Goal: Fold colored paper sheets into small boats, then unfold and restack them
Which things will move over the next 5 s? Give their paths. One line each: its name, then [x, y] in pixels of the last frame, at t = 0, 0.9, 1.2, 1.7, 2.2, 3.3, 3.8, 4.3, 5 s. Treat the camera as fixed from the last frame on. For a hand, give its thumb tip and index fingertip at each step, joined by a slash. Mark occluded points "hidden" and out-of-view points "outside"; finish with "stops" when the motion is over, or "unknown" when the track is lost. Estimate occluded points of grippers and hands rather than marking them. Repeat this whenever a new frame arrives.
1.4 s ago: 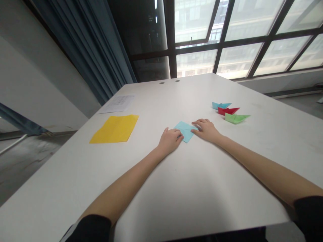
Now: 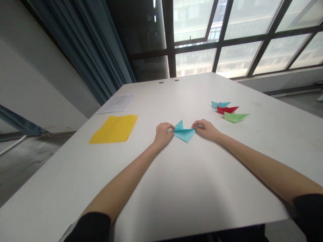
light blue origami paper boat: [184, 133] [185, 135] [186, 134] [185, 135] [184, 133] [182, 124] [178, 123] [180, 129] [181, 129]
left hand: [172, 132]/[175, 130] [172, 135]/[179, 135] [179, 135]/[179, 135] [184, 137]/[181, 132] [185, 136]/[174, 134] [181, 125]/[180, 128] [180, 122]/[175, 127] stops
right hand: [197, 129]/[193, 129] [194, 131]/[191, 131] [191, 132]/[189, 131] [188, 133]/[184, 130] [189, 132]/[190, 130] [187, 128]/[188, 127] [184, 133]/[181, 128] stops

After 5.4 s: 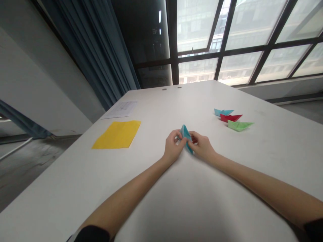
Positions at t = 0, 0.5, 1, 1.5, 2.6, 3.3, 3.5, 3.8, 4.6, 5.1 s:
left hand: [186, 139]/[182, 141] [184, 140]/[183, 138] [182, 139]/[182, 136] [179, 136]/[181, 135] [189, 149]/[184, 137] [181, 144]/[182, 139] [181, 145]/[181, 137] [183, 145]/[185, 143] [183, 147]/[186, 145] [181, 144]/[184, 139]
right hand: [188, 141]/[185, 136] [189, 141]/[184, 135] [194, 136]/[189, 132] [194, 136]/[188, 134] [193, 143]/[188, 140] [192, 143]/[188, 140] [193, 144]/[189, 140] [193, 143]/[189, 143] [195, 143]/[191, 144] [196, 142]/[191, 137]

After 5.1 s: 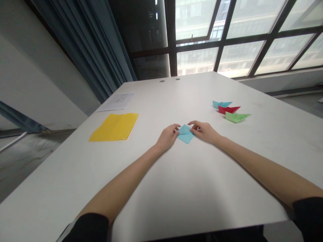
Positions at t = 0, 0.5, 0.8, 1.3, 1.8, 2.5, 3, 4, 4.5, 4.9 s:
light blue origami paper boat: [185, 134] [186, 134] [187, 134] [186, 134] [185, 134] [185, 127] [185, 130] [186, 136] stops
left hand: [178, 133]/[181, 128] [180, 135]/[183, 134] [182, 137]/[185, 135] [174, 136]/[177, 139] [173, 136]/[182, 131] [175, 126]/[177, 125] [177, 131]/[178, 130] [182, 139]/[184, 136] [183, 139]/[188, 138] [183, 140]/[189, 140]
right hand: [192, 130]/[188, 126] [192, 131]/[188, 131] [189, 131]/[188, 131] [194, 131]/[188, 131] [193, 131]/[188, 131] [195, 126]/[190, 126] [192, 129]/[191, 128] [191, 137]/[189, 134] stops

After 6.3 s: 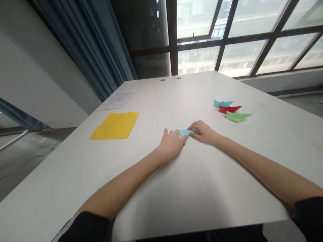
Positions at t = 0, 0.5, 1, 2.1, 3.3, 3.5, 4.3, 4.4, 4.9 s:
light blue origami paper boat: [186, 132] [188, 125] [186, 128] [186, 124] [186, 133] stops
left hand: [184, 143]/[185, 138] [187, 129]/[185, 131] [184, 128]/[180, 129] [186, 132]/[185, 129] [186, 129]/[185, 129] [186, 129]/[186, 130] [180, 128]/[181, 129] stops
right hand: [190, 135]/[188, 132] [190, 129]/[191, 127] [190, 130]/[188, 126] [190, 126]/[190, 120] [189, 131]/[186, 129] [189, 131]/[187, 127] [191, 130]/[190, 128] [191, 131]/[189, 130] [190, 131]/[186, 130]

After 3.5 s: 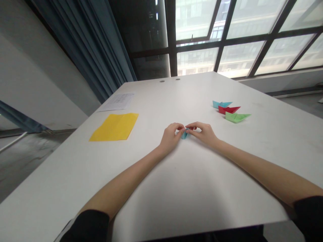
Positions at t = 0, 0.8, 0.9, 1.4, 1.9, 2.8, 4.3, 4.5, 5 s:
light blue origami paper boat: [185, 134] [185, 135] [185, 135] [185, 135] [185, 133] [186, 123] [188, 133] stops
left hand: [184, 130]/[185, 131] [179, 129]/[180, 130] [180, 129]/[180, 130] [181, 129]/[182, 130] [180, 127]/[181, 129] [184, 128]/[181, 121] [189, 132]/[186, 133] stops
right hand: [188, 132]/[186, 128] [190, 131]/[189, 129] [190, 132]/[187, 131] [189, 132]/[185, 131] [188, 133]/[187, 132] [190, 124]/[190, 125] [187, 126]/[187, 126] [189, 125]/[188, 128] [192, 122]/[190, 126]

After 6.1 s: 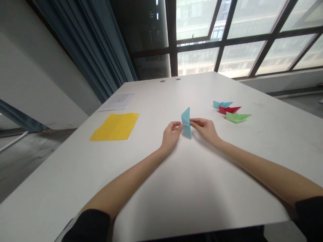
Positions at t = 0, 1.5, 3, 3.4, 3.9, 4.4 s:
light blue origami paper boat: [186, 123] [187, 135] [191, 128] [232, 124] [244, 124] hidden
left hand: [182, 125]/[181, 125] [186, 138]/[186, 134] [190, 139]/[181, 121] [188, 140]/[179, 126] stops
right hand: [191, 123]/[188, 121] [191, 136]/[189, 133] [197, 124]/[196, 126] [238, 120]/[235, 122] [250, 121]/[248, 121] [211, 119]/[208, 115]

